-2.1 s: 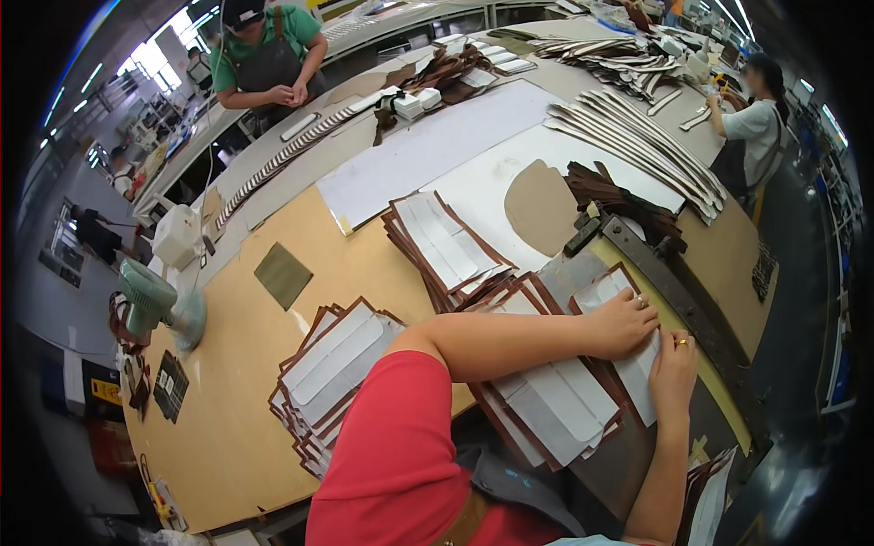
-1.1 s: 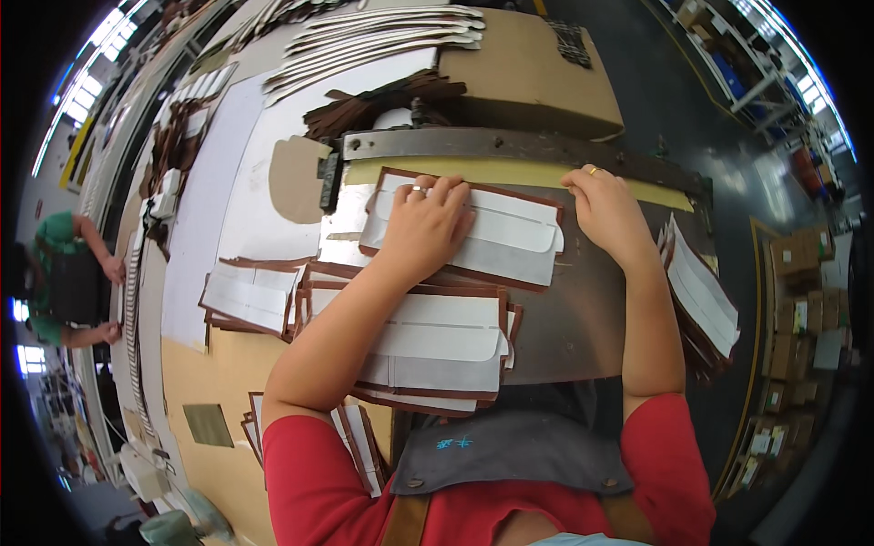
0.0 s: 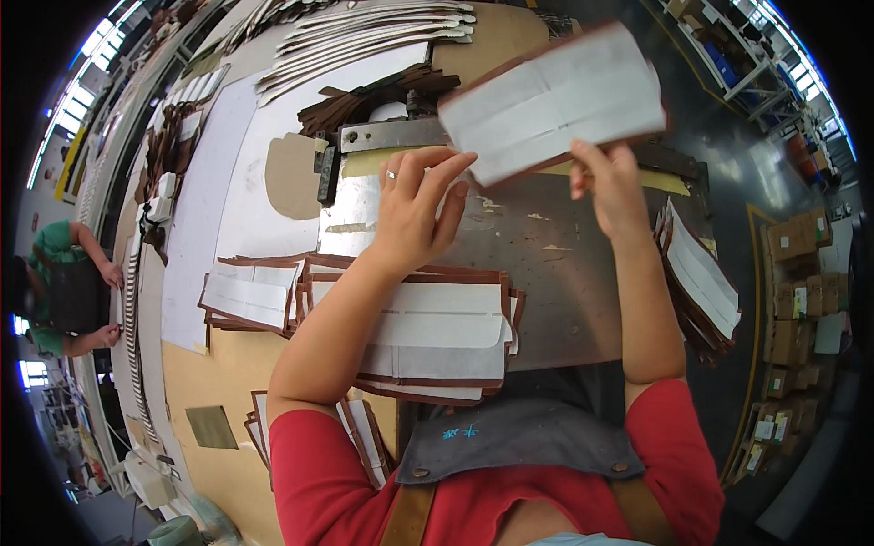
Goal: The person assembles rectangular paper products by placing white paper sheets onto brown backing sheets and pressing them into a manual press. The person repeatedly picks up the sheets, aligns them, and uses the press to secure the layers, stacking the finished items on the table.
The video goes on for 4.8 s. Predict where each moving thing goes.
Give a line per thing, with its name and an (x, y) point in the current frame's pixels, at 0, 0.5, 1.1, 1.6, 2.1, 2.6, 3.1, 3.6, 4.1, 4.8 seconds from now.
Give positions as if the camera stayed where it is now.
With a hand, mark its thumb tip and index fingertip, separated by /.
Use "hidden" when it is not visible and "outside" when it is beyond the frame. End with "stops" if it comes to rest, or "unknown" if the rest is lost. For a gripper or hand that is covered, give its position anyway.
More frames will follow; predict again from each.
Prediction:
white sheet with brown border: (553, 105) (473, 186) (476, 185) (475, 195) (479, 206) (456, 202) (466, 202) (660, 190) (697, 266) (709, 277)
left hand: (458, 183)/(471, 155) (447, 199)/(449, 173) (454, 192)/(454, 160) (451, 201)/(453, 169) (450, 213)/(443, 177) (444, 194)/(408, 158) (444, 192)/(408, 157) (412, 144)/(396, 117) (370, 77)/(362, 61) (378, 167)/(373, 139)
right hand: (570, 140)/(563, 147) (514, 202)/(509, 199) (535, 189)/(530, 163) (532, 196)/(527, 171) (447, 168)/(437, 150) (496, 176)/(490, 163) (579, 195)/(594, 204) (747, 245)/(739, 248) (742, 278)/(743, 273) (488, 286)/(484, 240)

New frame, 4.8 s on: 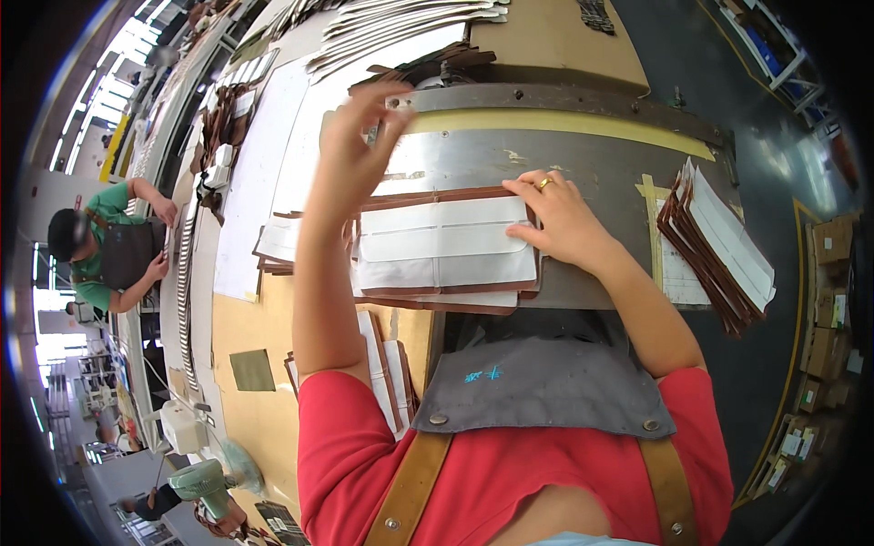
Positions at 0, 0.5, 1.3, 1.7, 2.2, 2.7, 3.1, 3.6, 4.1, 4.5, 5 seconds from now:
white sheet with brown border: (440, 243) (447, 243) (450, 243) (460, 253) (500, 142) (497, 182) (499, 183) (502, 142) (510, 140) (511, 143) (506, 148)
left hand: (409, 118)/(405, 98) (480, 212)/(487, 187) (463, 204)/(471, 187) (443, 183)/(460, 176) (373, 177)/(390, 182) (465, 179)/(468, 158) (468, 183)/(473, 159) (480, 146)/(478, 121) (478, 146)/(471, 119) (476, 148)/(467, 123) (465, 149)/(461, 124)
right hand: (513, 230)/(510, 189) (527, 205)/(531, 188) (515, 192)/(521, 183) (516, 219)/(512, 202) (601, 125)/(603, 105) (583, 162)/(582, 157) (590, 137)/(593, 136) (566, 143)/(566, 132) (575, 143)/(575, 121) (576, 151)/(572, 130) (575, 150)/(571, 128)

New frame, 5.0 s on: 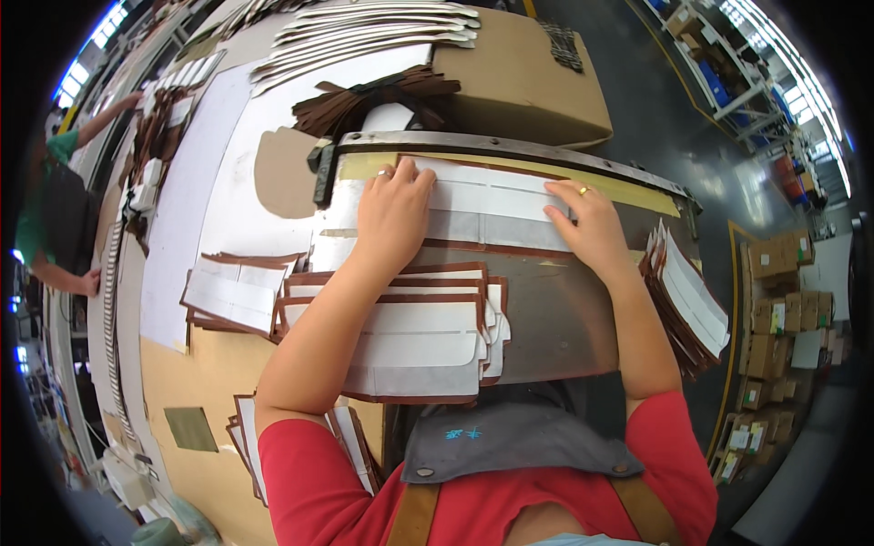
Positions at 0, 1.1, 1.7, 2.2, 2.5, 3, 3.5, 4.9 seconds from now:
white sheet with brown border: (482, 207) (491, 229) (491, 152) (475, 198) (487, 193) (482, 204) (479, 200) (451, 197)
left hand: (428, 199)/(425, 168) (438, 176)/(431, 139) (429, 171)/(423, 132) (442, 206)/(436, 171) (454, 205)/(445, 167) (457, 212)/(449, 176) (458, 214)/(449, 178) (407, 182)/(398, 154)
right hand: (550, 209)/(549, 184) (468, 167)/(467, 164) (598, 176)/(596, 189) (529, 205)/(527, 178) (539, 197)/(536, 174) (540, 204)/(533, 184) (459, 172)/(451, 153) (481, 172)/(473, 159)

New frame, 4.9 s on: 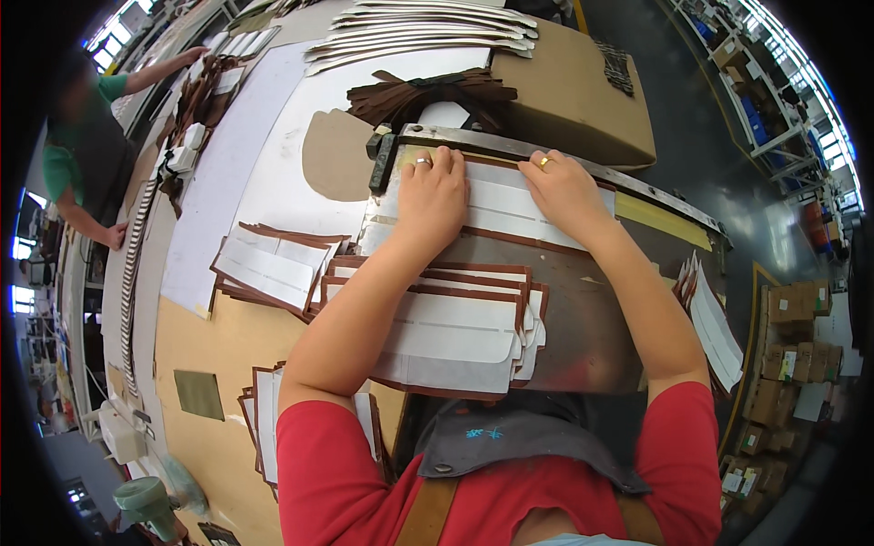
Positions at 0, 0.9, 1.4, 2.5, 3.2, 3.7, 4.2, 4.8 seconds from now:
white sheet with brown border: (501, 202) (524, 206) (537, 214) (580, 211) (712, 322) (702, 327) (710, 329) (710, 329)
white sheet with brown border: (434, 339) (434, 339) (434, 339) (434, 339) (434, 339) (434, 339) (435, 325) (496, 472)
left hand: (461, 181)/(455, 153) (454, 179)/(452, 151) (520, 201)/(523, 171) (500, 209)/(504, 185) (492, 286)/(503, 255) (463, 338)/(471, 323) (466, 306)/(475, 283) (494, 245)/(460, 244)
right hand: (533, 181)/(526, 168) (590, 200)/(581, 180) (566, 198)/(549, 180) (649, 234)/(655, 214) (749, 338)/(755, 325) (715, 299)/(715, 287) (523, 286)/(526, 263) (554, 424)/(550, 425)

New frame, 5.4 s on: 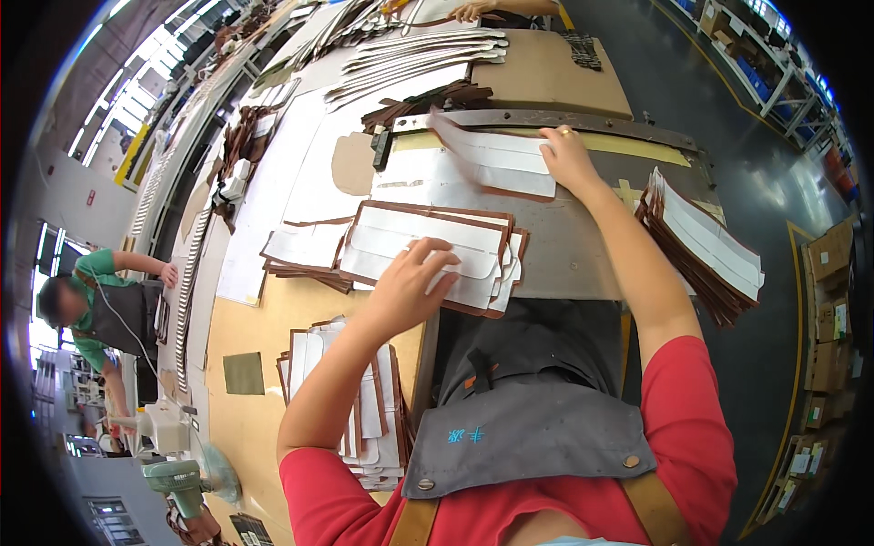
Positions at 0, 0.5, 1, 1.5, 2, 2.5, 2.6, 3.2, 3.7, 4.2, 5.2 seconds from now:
white sheet with brown border: (494, 160) (468, 165) (401, 215) (433, 177) (435, 179) (441, 165) (449, 159) (498, 162) (505, 154) (484, 154) (497, 152)
left hand: (450, 276)/(453, 259) (504, 215)/(502, 202) (521, 247)/(524, 241) (320, 239)/(323, 223) (310, 274)/(311, 271) (426, 180)/(423, 172) (459, 184)/(453, 168) (493, 166)/(483, 156) (500, 171)/(488, 146) (475, 174)/(466, 149) (475, 170)/(469, 147)
right hand: (539, 141)/(537, 121) (539, 122)/(532, 116) (461, 160)/(456, 150) (503, 132)/(493, 121) (506, 133)/(496, 121) (508, 118)/(496, 101) (522, 112)/(511, 94) (566, 134)/(560, 113) (576, 136)/(565, 110) (536, 165)/(532, 146) (543, 173)/(542, 150)

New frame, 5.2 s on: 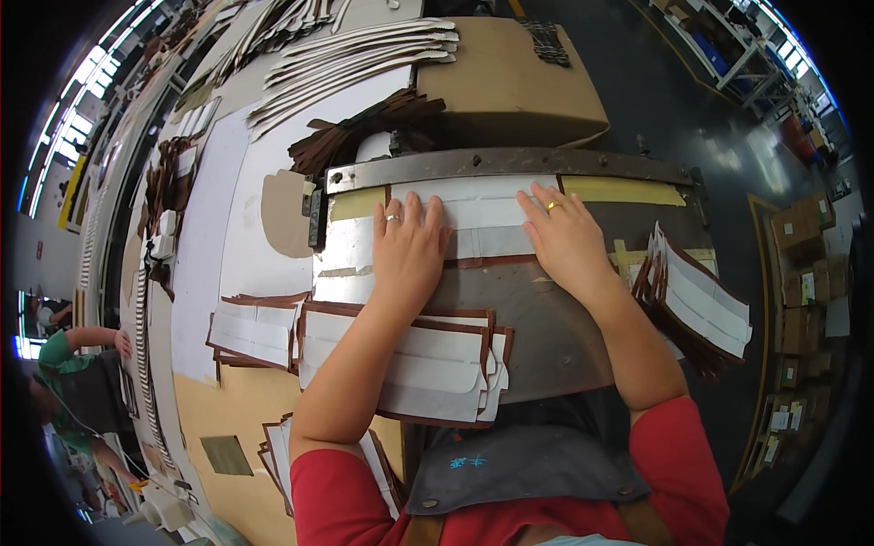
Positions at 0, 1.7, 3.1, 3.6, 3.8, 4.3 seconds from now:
white sheet with brown border: (475, 221) (461, 256) (474, 240) (469, 253) (459, 257) (459, 252)
left hand: (443, 228)/(433, 197) (399, 217)/(387, 188) (453, 222)/(445, 211) (447, 228)/(438, 216) (441, 233)/(430, 220) (435, 230)/(425, 223)
right hand: (527, 227)/(525, 196) (468, 219)/(469, 210) (477, 199)/(460, 192) (473, 201)/(454, 191) (468, 210)/(452, 202) (454, 211)/(455, 193)

